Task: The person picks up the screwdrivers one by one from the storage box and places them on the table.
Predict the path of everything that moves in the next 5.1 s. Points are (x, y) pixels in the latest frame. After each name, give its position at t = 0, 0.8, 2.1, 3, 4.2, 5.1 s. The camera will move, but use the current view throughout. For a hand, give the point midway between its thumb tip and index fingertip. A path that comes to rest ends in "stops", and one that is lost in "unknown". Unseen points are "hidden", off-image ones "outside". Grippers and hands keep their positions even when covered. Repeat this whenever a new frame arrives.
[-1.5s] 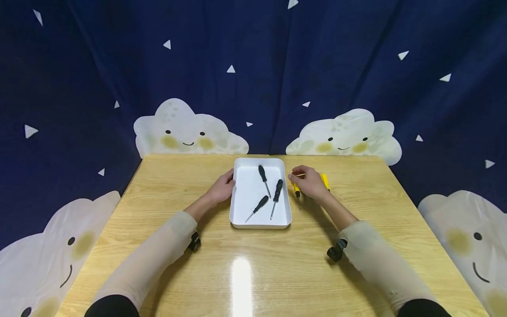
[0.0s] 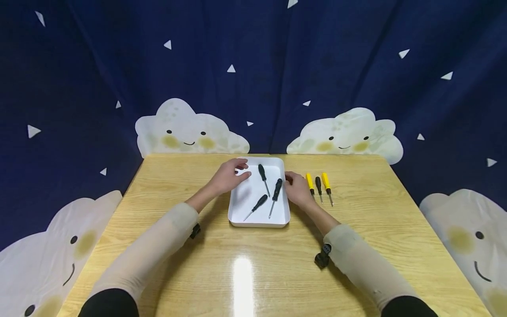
small black screwdriver: (257, 205) (257, 205) (260, 202) (257, 193) (240, 171) (225, 170)
left hand: (251, 166) (264, 185) (263, 201) (260, 192) (245, 168) (228, 165)

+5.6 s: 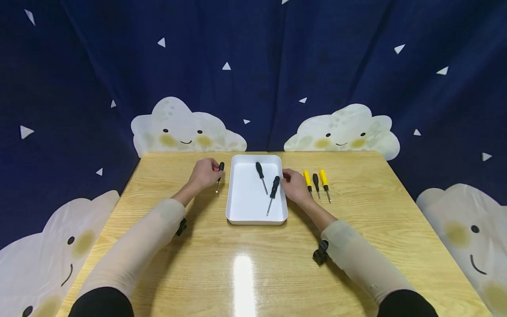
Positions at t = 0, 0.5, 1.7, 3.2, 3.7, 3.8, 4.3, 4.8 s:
left hand: (223, 171) (222, 178) (222, 182) (250, 156) (259, 167) (260, 169) (267, 174) (263, 175)

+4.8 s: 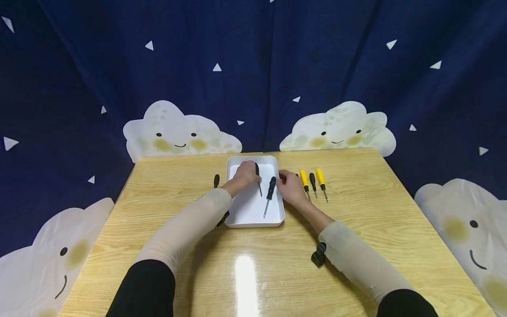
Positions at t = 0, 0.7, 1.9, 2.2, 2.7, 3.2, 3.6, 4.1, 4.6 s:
black oval-handled screwdriver: (258, 177) (257, 175) (250, 171) (243, 169) (234, 167) (220, 164) (213, 167) (207, 170) (204, 174)
left hand: (259, 176) (257, 176) (253, 170) (247, 169) (239, 166) (224, 161) (217, 165) (211, 168) (208, 175)

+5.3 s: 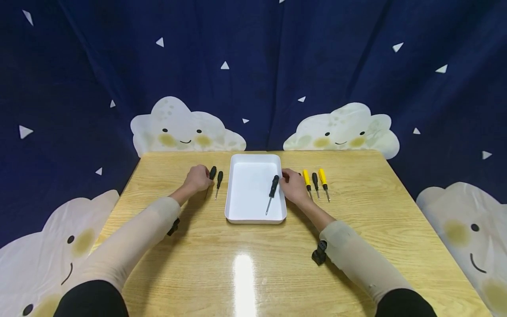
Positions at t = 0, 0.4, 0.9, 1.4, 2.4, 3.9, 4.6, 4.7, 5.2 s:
left hand: (213, 183) (213, 183) (213, 179) (231, 158) (258, 161) (277, 177) (277, 187) (276, 187) (273, 182)

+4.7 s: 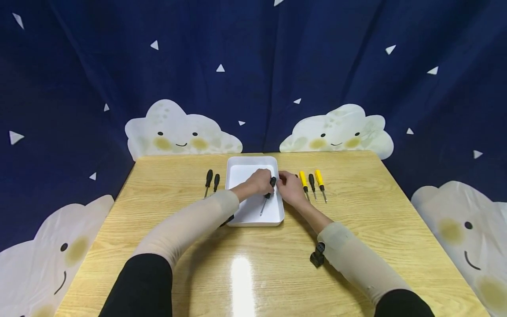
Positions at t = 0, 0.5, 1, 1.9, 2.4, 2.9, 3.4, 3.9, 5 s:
black screwdriver with contoured grip: (269, 194) (265, 189) (259, 180) (242, 167) (230, 162) (218, 161) (206, 166) (199, 172) (197, 184)
left hand: (273, 189) (270, 184) (264, 173) (248, 157) (236, 153) (224, 151) (211, 156) (204, 163) (202, 175)

